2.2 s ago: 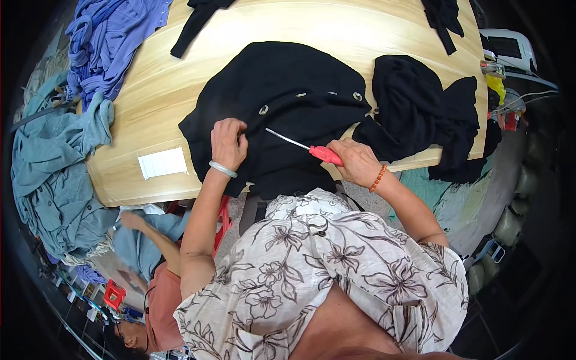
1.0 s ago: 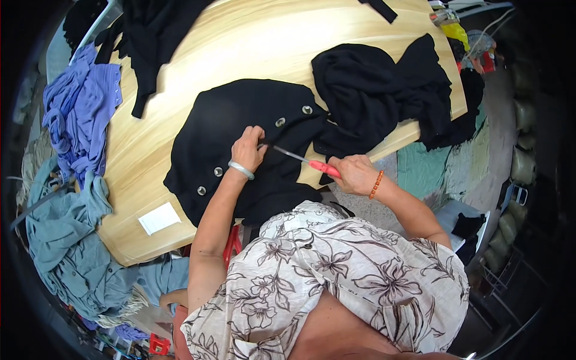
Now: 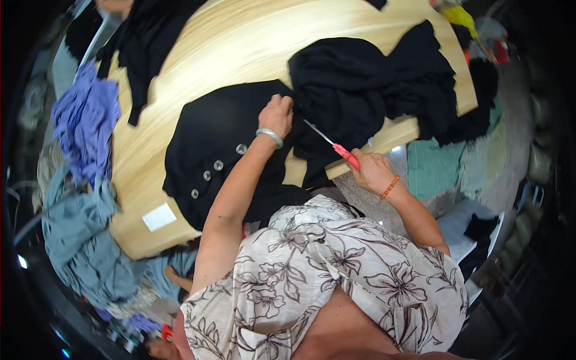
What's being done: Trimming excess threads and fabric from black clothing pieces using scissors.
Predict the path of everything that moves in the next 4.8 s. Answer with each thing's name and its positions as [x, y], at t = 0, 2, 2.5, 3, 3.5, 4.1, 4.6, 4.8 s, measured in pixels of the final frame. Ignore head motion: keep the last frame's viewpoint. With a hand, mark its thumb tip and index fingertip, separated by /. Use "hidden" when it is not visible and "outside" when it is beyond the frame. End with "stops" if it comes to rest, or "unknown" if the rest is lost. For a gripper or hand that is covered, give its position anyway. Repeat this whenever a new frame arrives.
red-handled tool with long metal tip: [340, 150] [238, 206] [316, 137] [404, 63] [343, 99] [322, 72] [391, 80] [385, 103]
black buttoned cardigan: [225, 148] [225, 138] [190, 72] [208, 27] stops
black buttoned cardigan: [337, 90] [337, 90] [337, 90] [337, 90] [318, 92] [243, 109] [304, 91] [297, 88]
left hand: [290, 111]/[290, 104] [175, 172]/[170, 160] [95, 145]/[93, 102] [204, 94]/[186, 76] [285, 140]/[297, 119] [118, 192]/[101, 179] [273, 2]/outside [293, 123]/[291, 106]
right hand: [351, 165]/[354, 159] [258, 203]/[253, 197] [275, 71]/[274, 54] [391, 74]/[395, 85] [345, 118]/[352, 117] [325, 96]/[337, 102] [381, 95]/[383, 108] [373, 121]/[375, 116]

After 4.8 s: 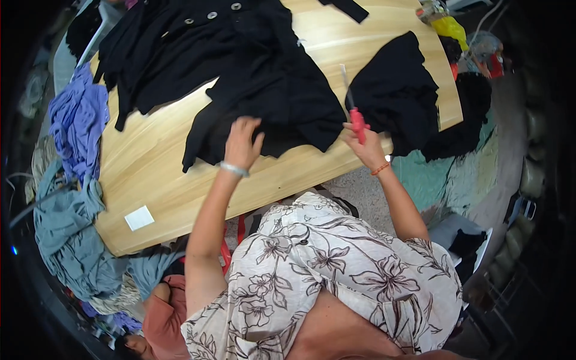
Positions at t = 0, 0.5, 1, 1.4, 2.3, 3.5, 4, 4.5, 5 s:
red-handled tool with long metal tip: [356, 120] [299, 90] [382, 47] [290, 112] [365, 133] [300, 59] [287, 37] [396, 64] [317, 170]
black buttoned cardigan: [265, 103] [260, 108] [282, 99] [274, 101] [329, 141] [248, 95] [246, 90] [259, 108] [255, 134]
left hand: [261, 137]/[259, 121] [268, 158]/[265, 147] [198, 167]/[198, 158] [208, 155]/[210, 141] [314, 65]/[306, 36] [233, 176]/[232, 176] [219, 164]/[222, 159] [168, 156]/[165, 156] [219, 183]/[212, 172]
right hand: [343, 137]/[347, 132] [306, 113]/[312, 108] [362, 59]/[363, 59] [279, 142]/[282, 129] [358, 155]/[371, 147] [293, 78]/[306, 77] [275, 53]/[288, 53] [366, 85]/[378, 87] [331, 171]/[327, 159]

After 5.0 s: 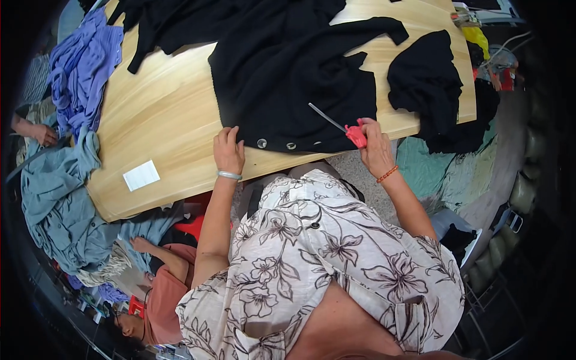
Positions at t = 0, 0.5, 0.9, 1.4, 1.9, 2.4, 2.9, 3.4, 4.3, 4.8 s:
red-handled tool with long metal tip: [354, 135] [300, 152] [286, 164] [307, 167] [333, 163] [349, 141] [347, 122] [356, 161] [357, 168] [372, 162]
left hand: [242, 140]/[237, 127] [241, 142]/[237, 137] [239, 140]/[236, 133] [259, 146]/[258, 139] [288, 145]/[284, 136] [294, 153]/[290, 142] [269, 130]/[270, 124] [302, 149]/[302, 140] [305, 122]/[305, 115] [332, 126]/[332, 118]
right hand: [367, 138]/[366, 125] [314, 160]/[308, 148] [299, 172]/[296, 163] [324, 176]/[323, 167] [346, 171]/[345, 162] [358, 149]/[357, 138] [361, 127]/[357, 118] [366, 167]/[364, 160] [368, 178]/[369, 171] [379, 173]/[380, 167]

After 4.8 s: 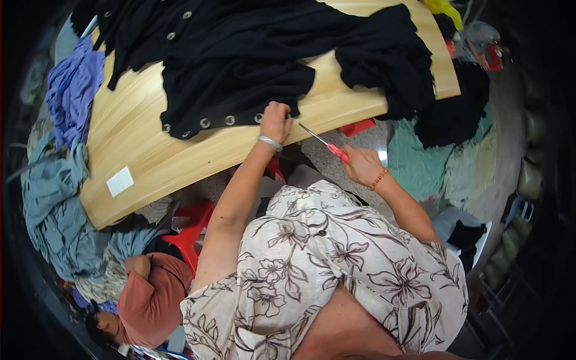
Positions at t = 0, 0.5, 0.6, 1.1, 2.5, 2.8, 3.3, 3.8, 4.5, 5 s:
red-handled tool with long metal tip: [335, 150] [321, 105] [297, 84] [186, 56] [312, 11] [257, 17] [290, 15] [307, 64] [322, 37] [270, 22]
black buttoned cardigan: [234, 85] [233, 96] [234, 94] [244, 110] [251, 98] [252, 103] [251, 103] [261, 115] [259, 111] [240, 110]
left hand: [290, 119]/[287, 110] [285, 129]/[282, 123] [240, 106]/[236, 103] [187, 76]/[170, 71] [216, 151]/[207, 123] [227, 133]/[217, 129] [193, 130]/[195, 123] [220, 134]/[218, 131] [189, 149]/[194, 144] [145, 142]/[148, 144]
right hand: [345, 161]/[346, 155] [328, 115]/[326, 104] [308, 93]/[301, 78] [193, 72]/[196, 51] [307, 23]/[316, 14] [252, 36]/[263, 18] [289, 37]/[287, 18] [300, 85]/[309, 59] [322, 48]/[322, 31] [280, 34]/[279, 22]

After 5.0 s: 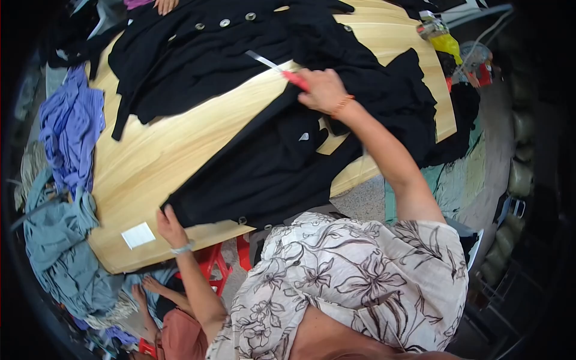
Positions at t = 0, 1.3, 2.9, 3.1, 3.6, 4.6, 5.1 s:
red-handled tool with long metal tip: [294, 79] [353, 140] [255, 188] [233, 198] [273, 203] hidden hidden
black buttoned cardigan: [261, 166] [262, 160] [262, 160] [263, 156] [269, 150] [238, 150] [202, 178]
left hand: [168, 205]/[170, 204] [321, 145]/[320, 123] [217, 186]/[202, 170] [193, 190]/[185, 179] [216, 188]/[185, 178] [135, 263]/[125, 195] [77, 260]/[101, 277]
right hand: [305, 94]/[303, 80] [357, 152]/[365, 144] [265, 197]/[269, 185] [244, 207]/[251, 196] [288, 207]/[283, 199] [312, 152]/[300, 141] [247, 186]/[238, 171]

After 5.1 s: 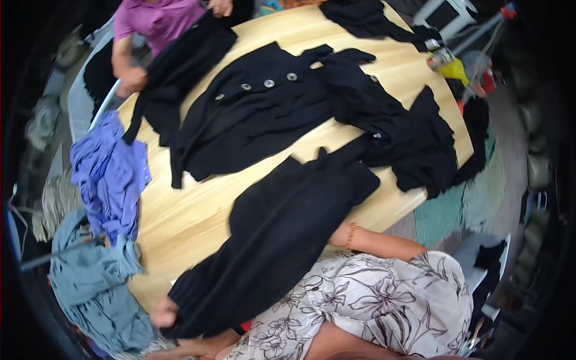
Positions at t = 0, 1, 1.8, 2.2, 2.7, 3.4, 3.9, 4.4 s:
red-handled tool with long metal tip: hidden hidden [377, 139] [395, 163] [391, 166] [375, 171] [442, 142] [370, 198]
black buttoned cardigan: [275, 234] [241, 113] [254, 103] stops
black buttoned cardigan: [367, 103] hidden [363, 118] [347, 144] [320, 160] [352, 182] [359, 214] [310, 220]
left hand: [156, 318]/[184, 331] [110, 202]/[107, 176] [344, 175]/[336, 144] [293, 203]/[297, 197] [329, 194]/[324, 176] [410, 208]/[413, 193] [244, 281]/[240, 250] [284, 259]/[277, 244]
right hand: [307, 235]/[297, 222] [341, 108]/[329, 88] [379, 153]/[378, 138] [394, 176]/[388, 160] [392, 175]/[389, 161] [375, 182]/[368, 167] [433, 148]/[429, 143] [374, 208]/[374, 200]

